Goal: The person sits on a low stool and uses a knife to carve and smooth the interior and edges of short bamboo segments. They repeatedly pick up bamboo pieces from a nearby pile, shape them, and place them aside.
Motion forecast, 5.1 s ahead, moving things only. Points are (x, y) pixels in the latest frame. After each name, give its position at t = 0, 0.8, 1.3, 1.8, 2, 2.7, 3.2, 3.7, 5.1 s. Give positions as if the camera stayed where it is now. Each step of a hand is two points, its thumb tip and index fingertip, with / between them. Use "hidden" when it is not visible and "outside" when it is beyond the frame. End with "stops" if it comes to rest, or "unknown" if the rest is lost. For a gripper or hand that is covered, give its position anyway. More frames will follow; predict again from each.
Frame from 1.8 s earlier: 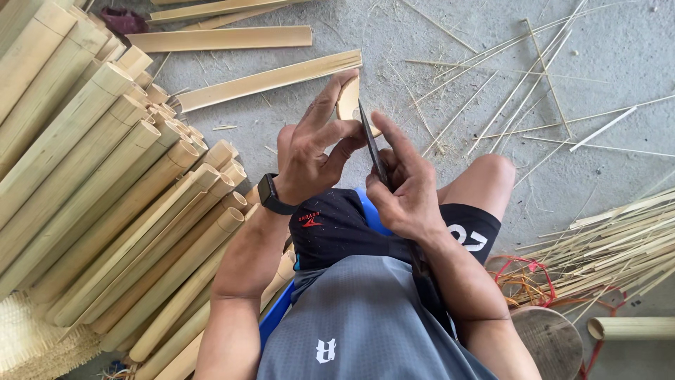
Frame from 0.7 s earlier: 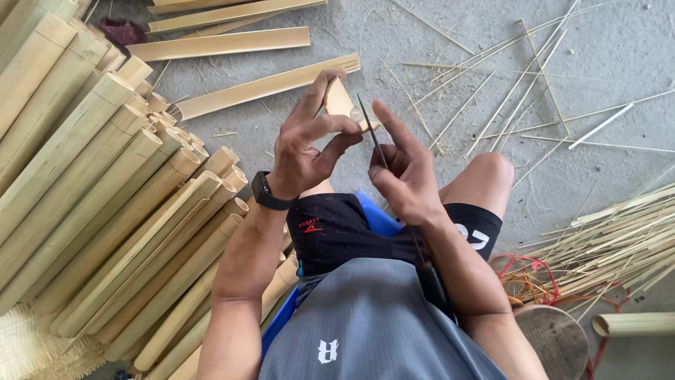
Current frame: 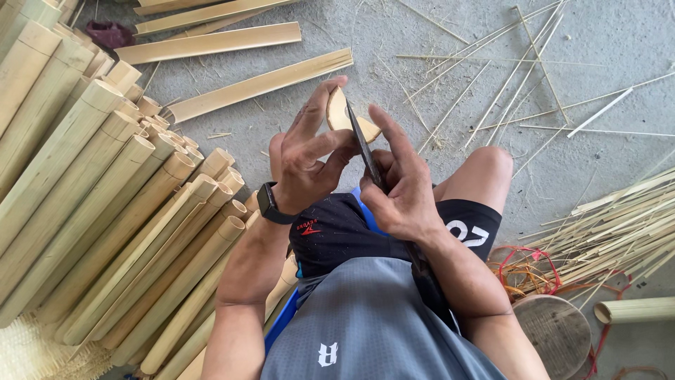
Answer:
long dark knife: (371, 167) (376, 167) (378, 171) (370, 156) (377, 161) (398, 170) (376, 168) (382, 175) (377, 188)
half-split bamboo segment: (343, 115) (353, 121) (354, 125) (353, 121) (357, 121) (350, 130) (364, 127) (368, 133) (369, 138)
left hand: (365, 144)/(356, 133) (369, 148)/(366, 132) (365, 155)/(362, 148) (358, 140)/(354, 129) (364, 130)/(361, 123) (366, 153)/(362, 137) (374, 148)/(372, 131) (371, 160)/(370, 149) (365, 173)/(362, 162)
right hand: (369, 182)/(381, 107) (378, 182)/(392, 104) (372, 188)/(393, 104) (369, 169)/(384, 86) (361, 146)/(371, 89) (389, 190)/(408, 110) (377, 186)/(403, 106) (379, 193)/(406, 106) (381, 213)/(409, 119)

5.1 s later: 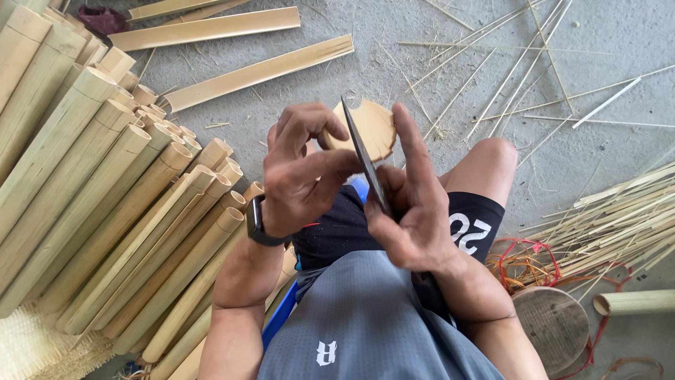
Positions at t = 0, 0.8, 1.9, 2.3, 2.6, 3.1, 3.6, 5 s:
long dark knife: (374, 183) (379, 168) (389, 184) (382, 146) (380, 164) (376, 161) (392, 161) (375, 160)
half-split bamboo segment: (366, 130) (376, 121) (381, 119) (381, 104) (379, 110) (375, 107) (389, 108) (378, 110)
left hand: (361, 167)/(358, 156) (363, 146)/(363, 133) (373, 161)/(380, 146) (364, 134)/(367, 126) (369, 141)/(370, 130) (367, 140)/(368, 128) (371, 137)/(373, 131) (362, 143)/(365, 134)
right hand: (378, 209)/(408, 110) (380, 185)/(409, 100) (386, 196)/(418, 98) (386, 169)/(409, 94) (381, 185)/(418, 100) (378, 186)/(413, 100) (383, 167)/(423, 68) (375, 184)/(414, 91)

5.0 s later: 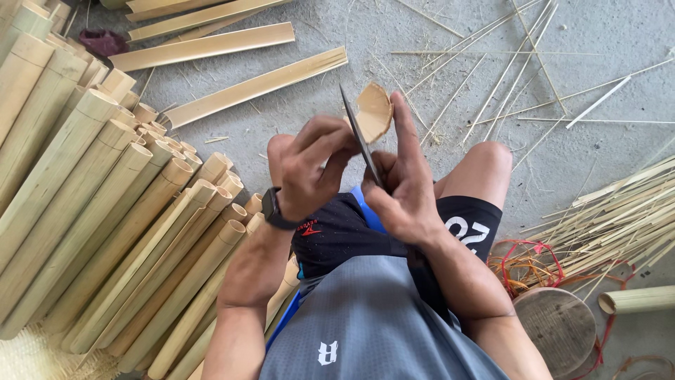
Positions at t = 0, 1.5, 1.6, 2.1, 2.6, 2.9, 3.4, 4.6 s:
long dark knife: (370, 164) (368, 152) (368, 150) (373, 164) (377, 159) (380, 153) (376, 146) (394, 157)
half-split bamboo segment: (371, 114) (365, 103) (367, 103) (371, 106) (369, 103) (374, 95) (369, 89) (379, 88)
left hand: (357, 147)/(359, 139) (359, 144)/(355, 140) (360, 138)/(354, 135) (366, 135)/(363, 125) (363, 138)/(362, 133) (360, 130)/(362, 124) (362, 129)/(355, 123) (383, 120)/(381, 112)
right hand: (371, 187)/(406, 95) (363, 172)/(383, 89) (358, 156)/(373, 88) (376, 184)/(404, 94) (379, 190)/(403, 99) (373, 175)/(401, 77) (374, 167)/(391, 83) (391, 185)/(412, 92)

